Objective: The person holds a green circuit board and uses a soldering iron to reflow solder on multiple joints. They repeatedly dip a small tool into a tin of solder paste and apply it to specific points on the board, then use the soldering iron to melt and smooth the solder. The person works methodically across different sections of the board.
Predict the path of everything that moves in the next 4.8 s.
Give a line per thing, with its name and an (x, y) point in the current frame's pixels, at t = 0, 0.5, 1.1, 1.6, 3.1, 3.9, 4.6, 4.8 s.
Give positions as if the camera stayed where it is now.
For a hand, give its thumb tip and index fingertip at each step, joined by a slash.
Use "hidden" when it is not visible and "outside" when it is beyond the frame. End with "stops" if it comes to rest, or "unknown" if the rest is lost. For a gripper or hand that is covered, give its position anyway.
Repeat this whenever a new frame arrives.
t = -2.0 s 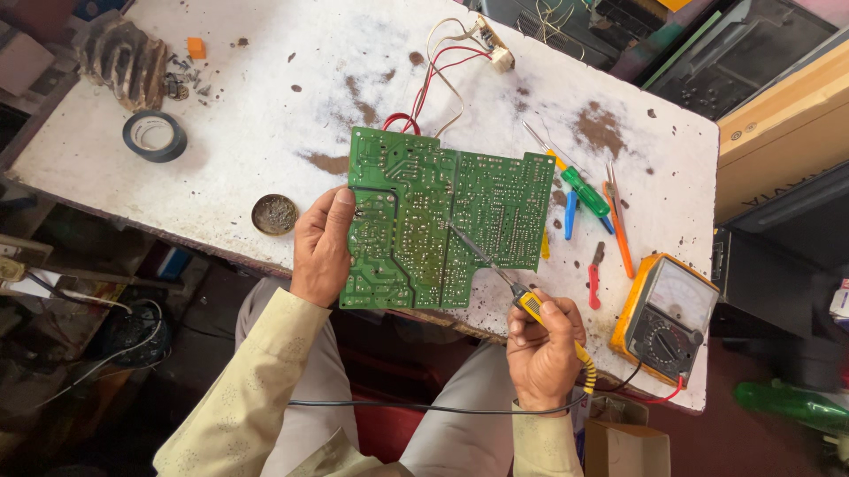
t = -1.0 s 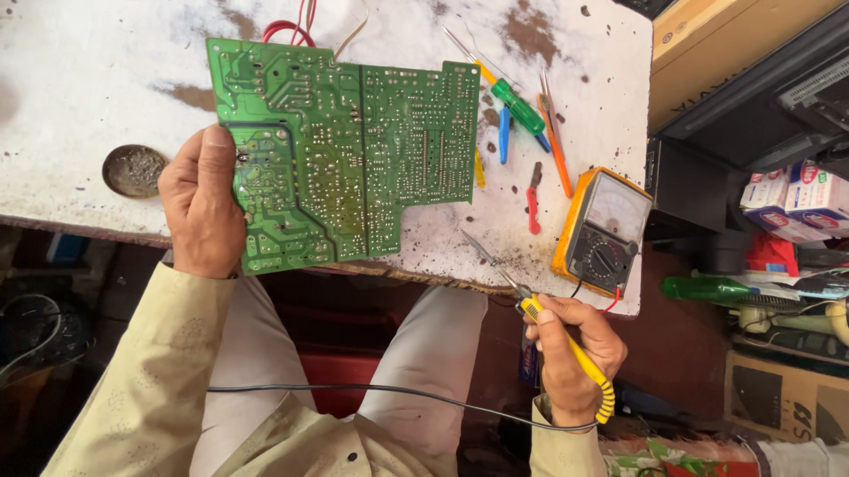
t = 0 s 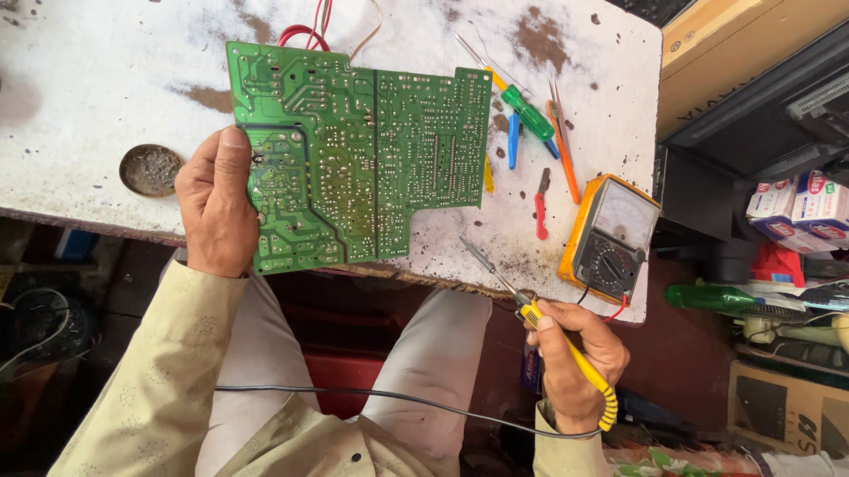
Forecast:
green circuit board: (356, 156) (361, 160) (373, 158) (373, 158) (343, 157) (346, 154) stops
yellow-handled soldering iron: (532, 314) (531, 312) (479, 245) (474, 242) (572, 324) (559, 315) (552, 311) (552, 308)
right hand: (544, 317)/(541, 307) (548, 318)/(544, 307) (500, 247)/(490, 245) (495, 242)/(485, 242) (584, 327)/(581, 319) (571, 318)/(568, 310) (565, 315)/(562, 307) (565, 310)/(562, 302)

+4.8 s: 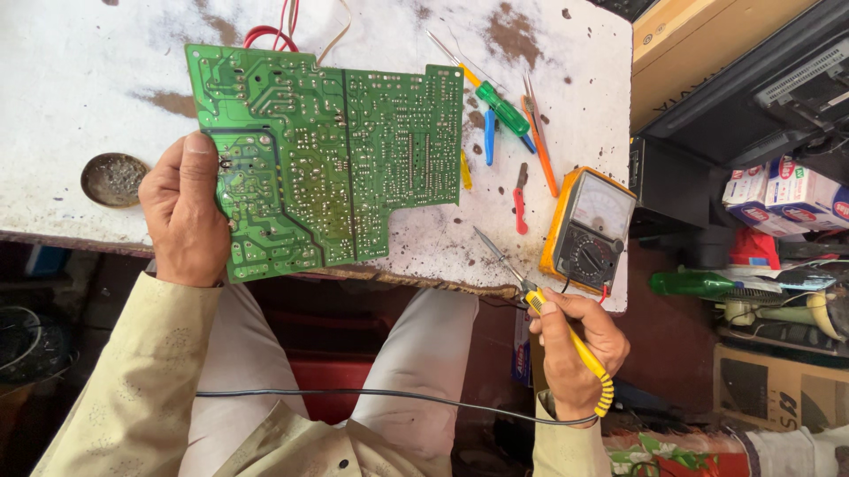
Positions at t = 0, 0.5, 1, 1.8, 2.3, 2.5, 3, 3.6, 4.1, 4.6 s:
green circuit board: (326, 159) (349, 158) (350, 158) (348, 158) (339, 161) (328, 160) (330, 159) (345, 161) stops
yellow-handled soldering iron: (536, 302) (532, 282) (453, 240) (451, 242) (543, 284) (548, 309) (521, 302) (523, 283) (458, 236) (459, 235)
left hand: (197, 139)/(239, 148) (218, 142)/(252, 136) (219, 143)/(258, 130) (220, 142)/(260, 133) (208, 142)/(241, 137) (199, 141)/(238, 142) (198, 142)/(240, 145) (215, 144)/(257, 139) (220, 143)/(260, 133) (223, 143)/(261, 129)
right hand: (548, 303)/(545, 295) (549, 283)/(542, 276) (473, 239)/(464, 239) (470, 242)/(461, 242) (564, 286)/(553, 284) (565, 312)/(559, 307) (532, 304)/(527, 296) (541, 282)/(532, 276) (479, 234)/(470, 238) (479, 231)/(469, 235)

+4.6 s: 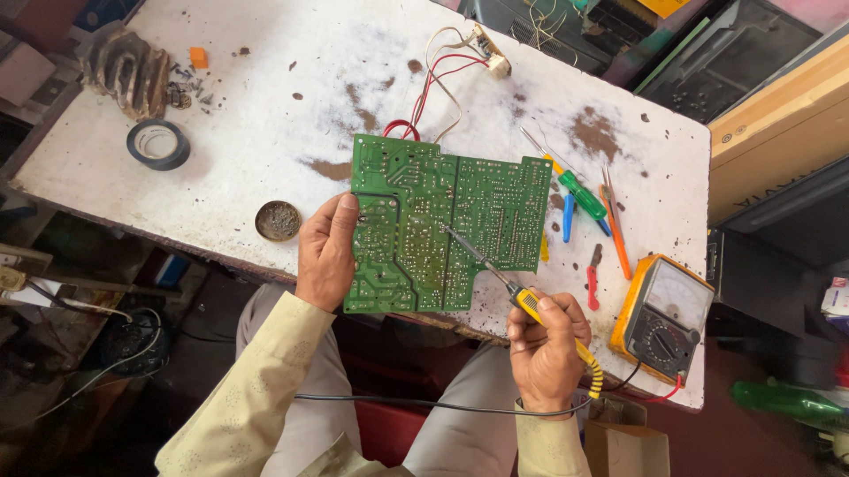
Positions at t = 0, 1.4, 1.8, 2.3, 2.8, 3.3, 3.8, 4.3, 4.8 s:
yellow-handled soldering iron: (528, 302) (575, 371) (571, 367) (579, 370) (576, 374) (581, 356) (534, 310) (531, 307) (526, 307)
right hand: (548, 301)/(537, 303) (585, 376)/(584, 365) (583, 371)/(581, 361) (589, 376)/(587, 366) (587, 377)/(586, 367) (603, 358)/(591, 352) (555, 309)/(544, 310) (551, 307)/(538, 307) (545, 308)/(534, 309)

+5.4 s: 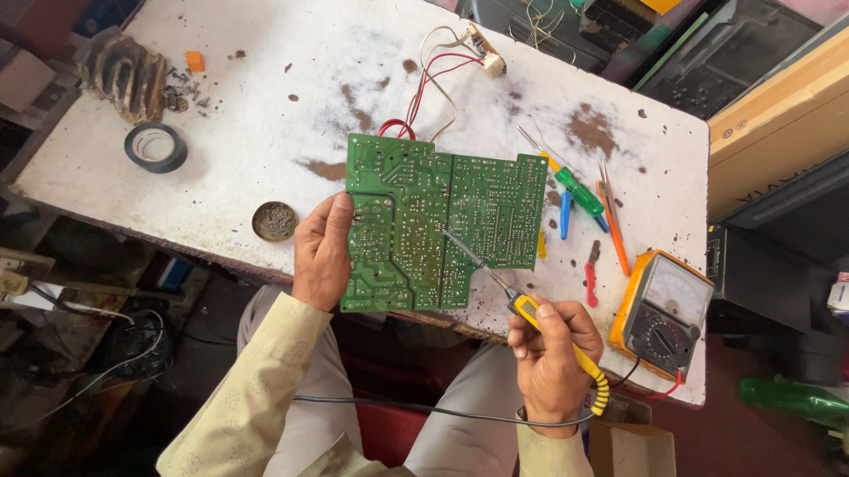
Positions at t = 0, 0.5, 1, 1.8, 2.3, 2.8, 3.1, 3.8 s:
green circuit board: (436, 223) (438, 223) (436, 222) (415, 221) stops
yellow-handled soldering iron: (528, 309) (526, 305) (541, 314) (596, 381) (588, 378) (586, 369) (576, 362) (577, 360)
left hand: (343, 200)/(369, 192) (342, 201)/(368, 193) (341, 200)/(370, 195) (321, 196)/(347, 202) stops
right hand: (549, 308)/(536, 308) (546, 305)/(533, 305) (562, 316)/(550, 314) (605, 387)/(605, 373) (601, 384)/(600, 372) (596, 375)/(594, 363) (585, 367)/(584, 355) (589, 364)/(587, 353)

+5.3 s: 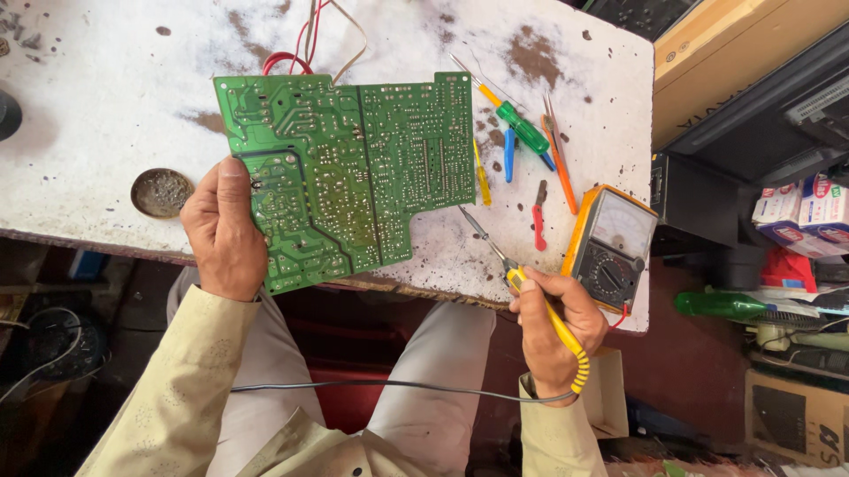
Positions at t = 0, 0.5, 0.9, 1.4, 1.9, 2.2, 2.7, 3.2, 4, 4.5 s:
green circuit board: (348, 178) (357, 176) (377, 175) (377, 177) (380, 178) (374, 177) (373, 182) stops
yellow-handled soldering iron: (520, 281) (531, 288) (512, 264) (488, 249) (493, 253) (482, 255) (515, 286) (475, 266) stops
left hand: (229, 164)/(269, 158) (239, 162)/(275, 162) (258, 165)/(292, 154) (260, 167)/(295, 154) (265, 168)/(297, 154) (258, 161)/(293, 149) stops
right hand: (528, 283)/(527, 273) (543, 290)/(542, 284) (532, 262)/(520, 262) (510, 245)/(497, 248) (514, 246)/(500, 248) (505, 252)/(492, 254) (536, 286)/(524, 286) (493, 264)/(481, 265) stops

